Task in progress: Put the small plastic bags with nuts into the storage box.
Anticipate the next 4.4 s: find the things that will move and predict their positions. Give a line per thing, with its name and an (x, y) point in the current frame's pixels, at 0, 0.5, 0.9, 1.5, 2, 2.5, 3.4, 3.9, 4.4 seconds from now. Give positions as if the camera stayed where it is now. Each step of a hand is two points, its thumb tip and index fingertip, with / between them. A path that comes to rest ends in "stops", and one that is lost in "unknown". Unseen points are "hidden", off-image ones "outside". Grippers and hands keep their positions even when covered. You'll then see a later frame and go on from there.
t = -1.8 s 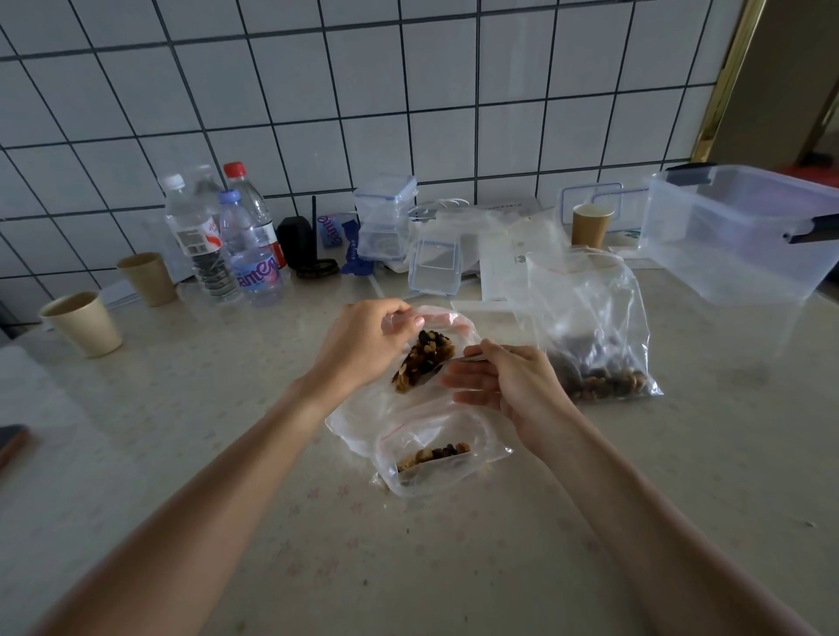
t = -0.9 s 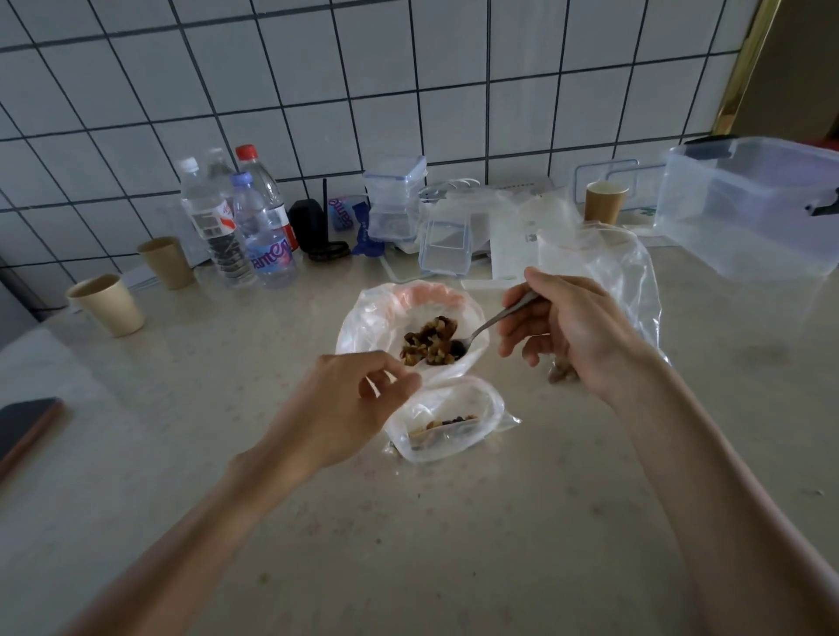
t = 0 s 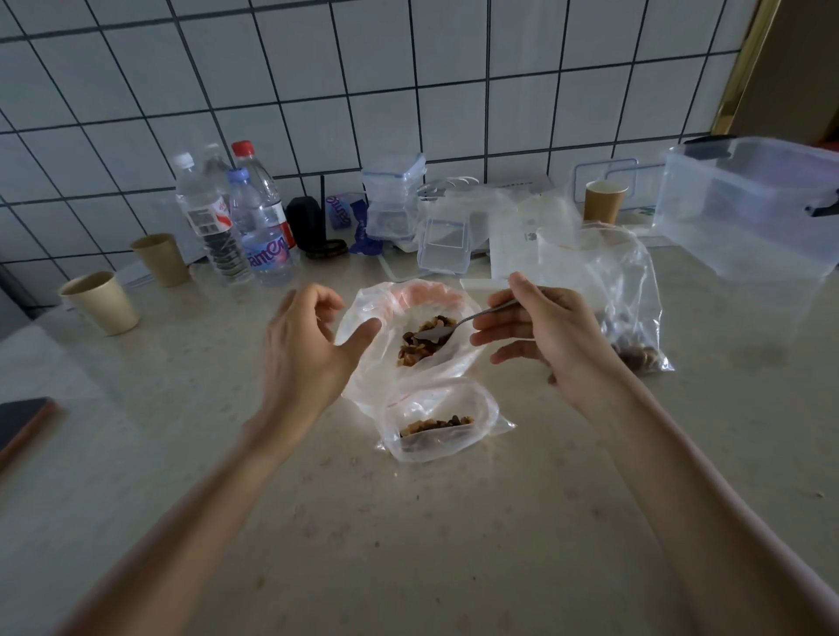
metal spoon: (468, 319) (458, 341) (457, 343) (455, 343) (457, 346) (461, 340) (454, 333) (462, 310) (478, 353)
left hand: (379, 321)/(341, 311) (381, 332)/(381, 328) (377, 324)/(379, 316) (387, 321)/(384, 323) (384, 320)/(382, 316) (389, 322)/(391, 320) (371, 322)/(373, 319) (382, 331)/(338, 297) (404, 397)/(401, 410)
right hand: (514, 276)/(486, 308) (472, 321)/(453, 345) (483, 325)/(472, 336) (476, 316)/(466, 338) (480, 320)/(471, 340) (484, 322)/(474, 330) (485, 319)/(464, 330) (516, 281)/(486, 299) (505, 276)/(494, 322)

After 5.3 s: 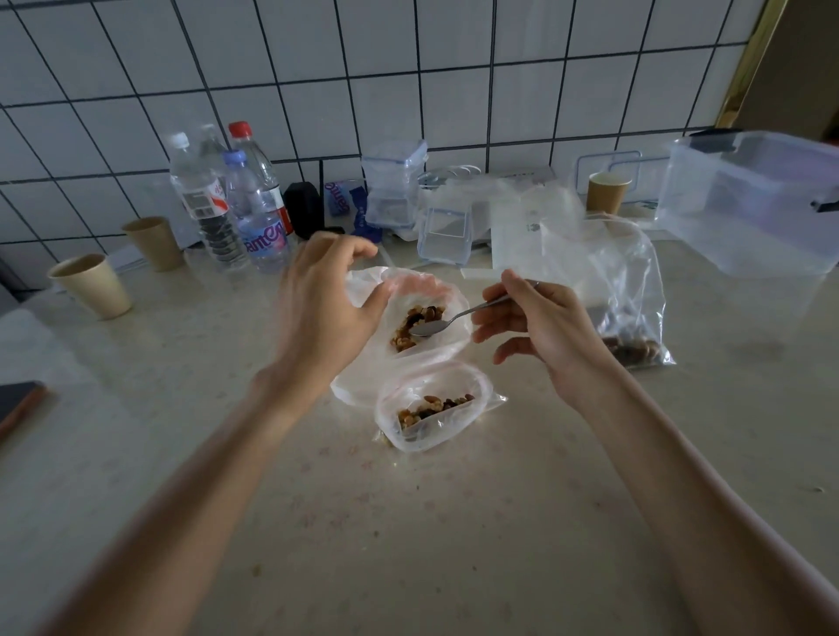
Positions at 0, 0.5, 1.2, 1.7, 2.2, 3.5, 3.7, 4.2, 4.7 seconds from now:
metal spoon: (464, 312) (448, 336) (456, 322) (455, 322) (462, 313) (467, 350) (466, 318) (456, 334) (449, 334)
left hand: (390, 289)/(366, 258) (402, 290)/(392, 285) (403, 290)/(400, 294) (402, 292)/(396, 302) (390, 288)/(389, 296) (391, 364)/(391, 389) (379, 340)/(358, 357) (379, 337)/(371, 352) (380, 329)/(378, 324)
right hand: (506, 273)/(481, 302) (470, 308)/(456, 331) (477, 305)/(468, 315) (471, 309)/(452, 315) (502, 299)/(477, 310) (501, 295)/(484, 330) (512, 268)/(492, 301) (475, 304)/(459, 332) (478, 308)/(466, 327)

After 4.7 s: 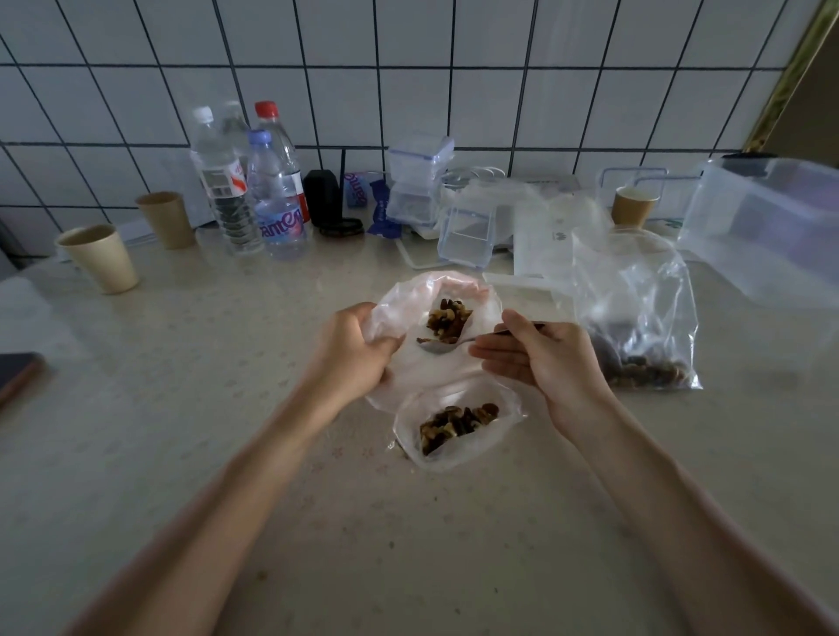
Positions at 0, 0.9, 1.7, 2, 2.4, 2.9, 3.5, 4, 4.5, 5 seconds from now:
metal spoon: (472, 338) (477, 326) (495, 314) (491, 354) (476, 353) (490, 305) (505, 316) (506, 305) (503, 318) (500, 310)
larger translucent nut bag with pink rim: (431, 330) (423, 337) (436, 328) (436, 328) (436, 328) (436, 328) (453, 327) stops
small clear zip bag of nuts: (456, 422) (456, 422) (456, 422) (459, 413) (447, 398) (446, 408) stops
left hand: (400, 327)/(399, 322) (409, 325)/(390, 319) (411, 372)/(397, 386) (417, 382)/(409, 404) (400, 362)/(391, 388) (417, 302)/(403, 295) (417, 291)/(406, 313) (439, 302)/(418, 317) (419, 297)/(408, 328) (426, 312)/(414, 336)
right hand: (506, 314)/(491, 333) (517, 313)/(499, 325) (551, 273)/(522, 300) (535, 291)/(515, 329) (511, 317)/(491, 338) (523, 292)/(509, 302) (522, 295)/(516, 311) (530, 287)/(516, 304) (515, 291)/(512, 317) (512, 302)/(507, 312)

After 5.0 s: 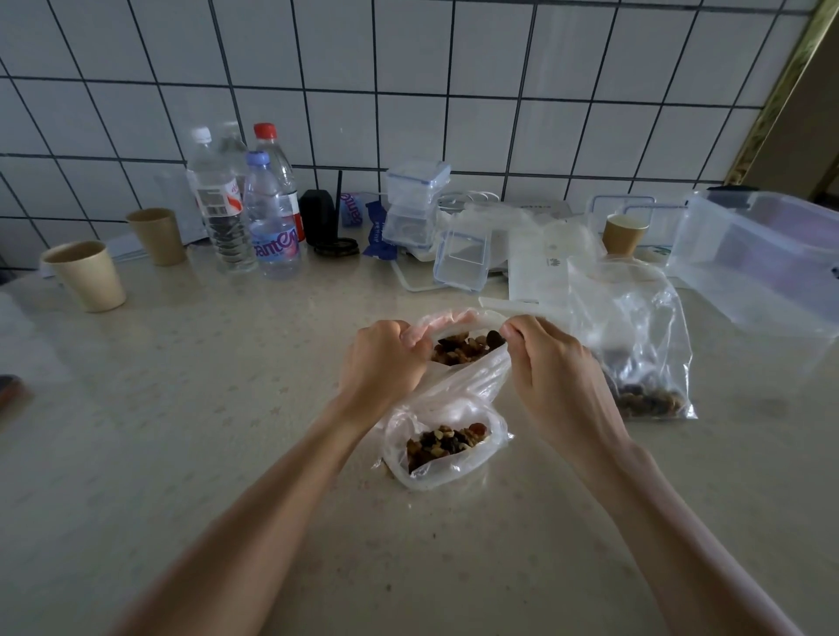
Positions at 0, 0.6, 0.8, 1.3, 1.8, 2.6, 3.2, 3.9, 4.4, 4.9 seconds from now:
metal spoon: (499, 338) (512, 343) (509, 345) (497, 351) (506, 336) (507, 384) (511, 339) (518, 348) (493, 358) (496, 359)
left hand: (423, 336)/(410, 362) (456, 369)/(429, 363) (462, 363)/(438, 354) (444, 335)/(443, 335) (447, 316)/(424, 306) (423, 385)/(420, 395) (429, 348)/(402, 343) (450, 374)/(425, 359) (443, 362)/(437, 334) (440, 351)/(435, 336)
right hand: (511, 331)/(506, 341) (542, 323)/(523, 340) (545, 327)/(526, 340) (539, 336)/(515, 349) (559, 319)/(531, 333) (534, 322)/(526, 366) (571, 301)/(544, 328) (548, 313)/(530, 340) (531, 332)/(509, 351) (540, 346)/(512, 355)

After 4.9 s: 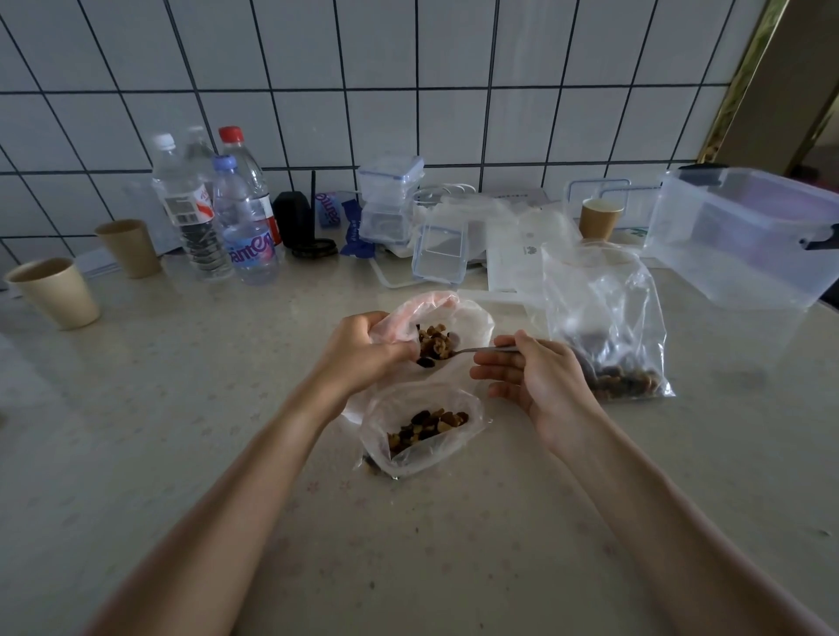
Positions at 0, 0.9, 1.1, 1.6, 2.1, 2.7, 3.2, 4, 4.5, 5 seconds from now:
metal spoon: (475, 350) (491, 325) (477, 358) (446, 365) (486, 330) (485, 344) (457, 361) (454, 347) stops
left hand: (419, 346)/(413, 331) (398, 355)/(392, 359) (398, 385)/(388, 402) (388, 377)/(386, 386) (390, 350)/(376, 355) (431, 372)/(392, 354) (417, 360)/(402, 353) (402, 353)/(403, 336) (387, 349)/(403, 317) (390, 345)/(387, 357)
right hand: (517, 334)/(491, 345) (547, 285)/(521, 312) (522, 299)/(504, 333) (490, 318)/(472, 349) (541, 291)/(517, 317) (513, 299)/(500, 330) (507, 314)/(486, 344) (489, 315)/(473, 339) (480, 316)/(471, 333) (484, 328)/(463, 340)

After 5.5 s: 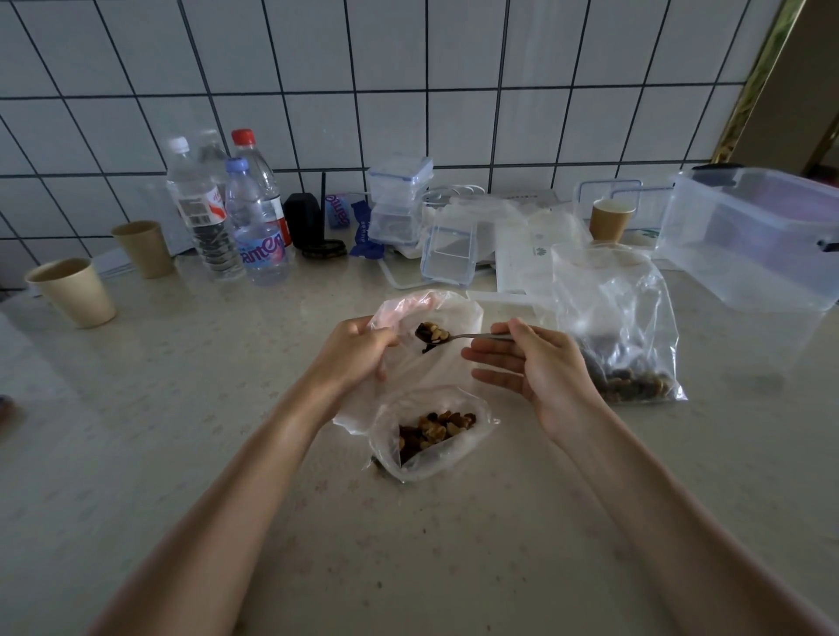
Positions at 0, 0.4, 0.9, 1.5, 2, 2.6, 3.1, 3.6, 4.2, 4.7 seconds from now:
metal spoon: (467, 336) (482, 315) (493, 355) (492, 370) (493, 320) (473, 330) (471, 331) (471, 328) (468, 344) (474, 345)
left hand: (397, 333)/(410, 338) (413, 324)/(384, 312) (419, 376)/(407, 370) (421, 376)/(417, 377) (421, 306)/(396, 298) (404, 335)/(400, 349) (400, 320)/(404, 340) (398, 322)/(403, 336) (419, 313)/(419, 322) (420, 323)/(416, 330)
right hand: (514, 319)/(486, 334) (540, 289)/(507, 310) (542, 290)/(520, 327) (504, 304)/(507, 350) (546, 291)/(512, 316) (496, 323)/(483, 333) (491, 321)/(481, 331) (496, 313)/(483, 331) (503, 333)/(480, 342) (513, 335)/(487, 345)

